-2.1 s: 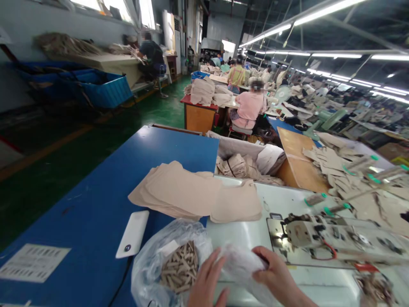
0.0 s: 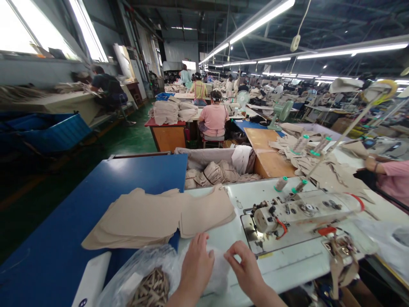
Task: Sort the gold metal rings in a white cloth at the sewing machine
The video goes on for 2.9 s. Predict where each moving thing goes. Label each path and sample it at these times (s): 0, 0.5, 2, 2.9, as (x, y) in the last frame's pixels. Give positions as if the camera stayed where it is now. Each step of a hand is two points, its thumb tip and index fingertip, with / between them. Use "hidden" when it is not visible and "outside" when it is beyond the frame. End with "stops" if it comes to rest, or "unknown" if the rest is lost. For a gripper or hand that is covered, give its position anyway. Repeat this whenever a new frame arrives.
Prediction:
translucent white plastic bag: (217, 269) (217, 275) (206, 269) (203, 261)
left hand: (203, 252)/(209, 242) (206, 253)/(211, 257) (183, 264)/(193, 250) (179, 265)/(190, 249)
right hand: (226, 253)/(229, 264) (226, 257)/(227, 263) (228, 255)/(217, 247) (226, 243)/(214, 240)

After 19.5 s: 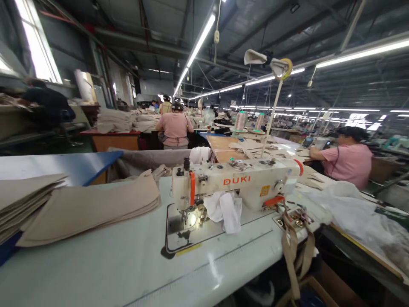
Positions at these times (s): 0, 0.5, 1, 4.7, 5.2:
crumpled white cloth: (215, 206) (215, 206) (212, 205) hidden (43, 268)
white cloth holding gold rings: (231, 214) (231, 214) (224, 204) (239, 232) (229, 225)

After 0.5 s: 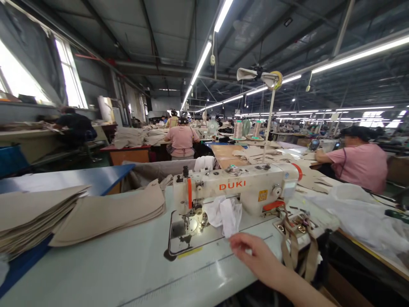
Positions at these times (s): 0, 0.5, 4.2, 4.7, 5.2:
crumpled white cloth: (214, 211) (216, 211) hidden (77, 261) (77, 261)
white cloth holding gold rings: (230, 218) (229, 210) (247, 240) (236, 233) (226, 233)
right hand: (234, 256)/(226, 249) (230, 228)/(227, 210) unknown

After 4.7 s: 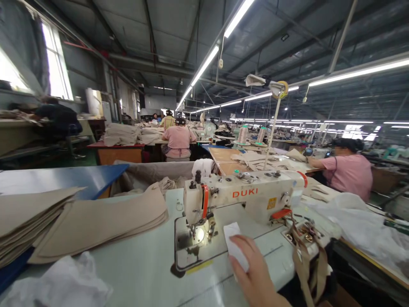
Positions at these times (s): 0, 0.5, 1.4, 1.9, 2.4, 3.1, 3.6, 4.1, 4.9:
white cloth holding gold rings: (236, 246) (223, 246) (228, 265) (224, 261) (223, 275) (228, 277) (232, 272) (233, 270) (232, 263)
right hand: (232, 261)/(226, 242) (246, 266)/(236, 238) (265, 255)/(256, 259) (260, 254)/(248, 242) (274, 251)/(260, 240) (270, 244)/(258, 249) (266, 235)/(260, 237) (263, 229)/(262, 233) (265, 218)/(263, 227)

